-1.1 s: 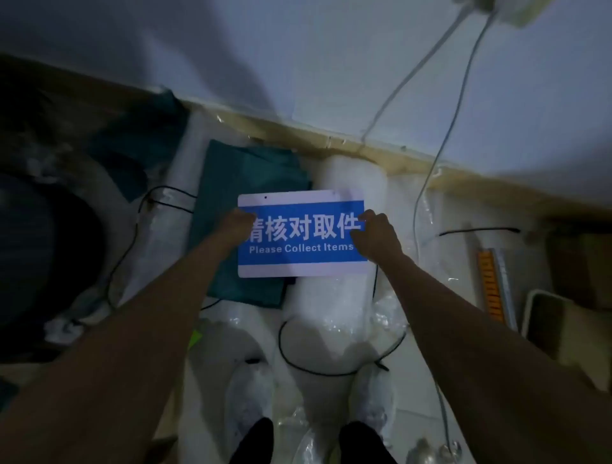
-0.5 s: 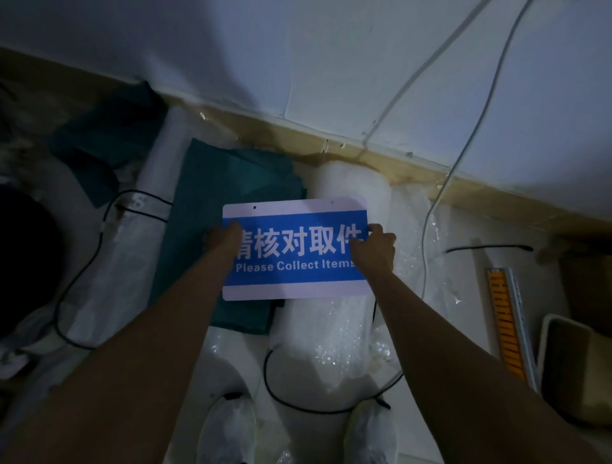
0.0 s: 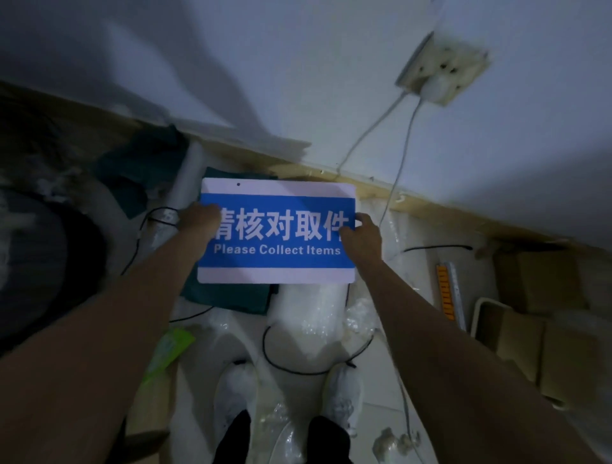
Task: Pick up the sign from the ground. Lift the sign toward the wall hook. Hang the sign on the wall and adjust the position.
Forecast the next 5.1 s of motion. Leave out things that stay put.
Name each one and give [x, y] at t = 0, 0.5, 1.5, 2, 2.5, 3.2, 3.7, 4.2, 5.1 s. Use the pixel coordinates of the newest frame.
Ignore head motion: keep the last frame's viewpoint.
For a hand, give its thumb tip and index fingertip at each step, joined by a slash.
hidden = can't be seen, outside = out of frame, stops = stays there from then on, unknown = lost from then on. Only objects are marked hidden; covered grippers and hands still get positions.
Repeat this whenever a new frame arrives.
blue and white sign: [277, 231] outside hidden hidden hidden hidden hidden hidden hidden
right hand: [343, 226]/[354, 215] outside unknown

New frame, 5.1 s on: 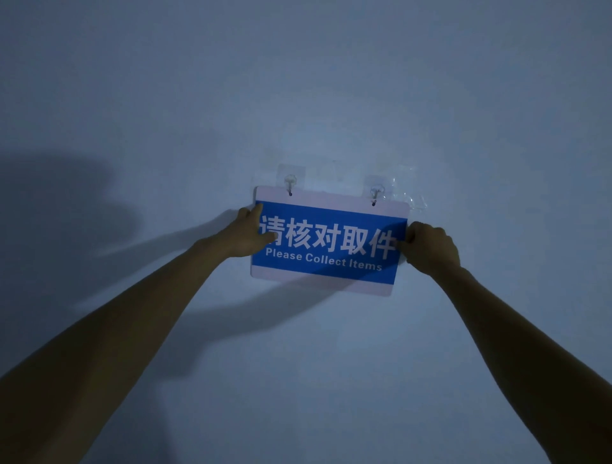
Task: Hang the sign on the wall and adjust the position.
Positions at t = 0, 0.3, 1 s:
left hand: [279, 234]/[272, 209] [281, 229]/[267, 228] [276, 248]/[268, 239]

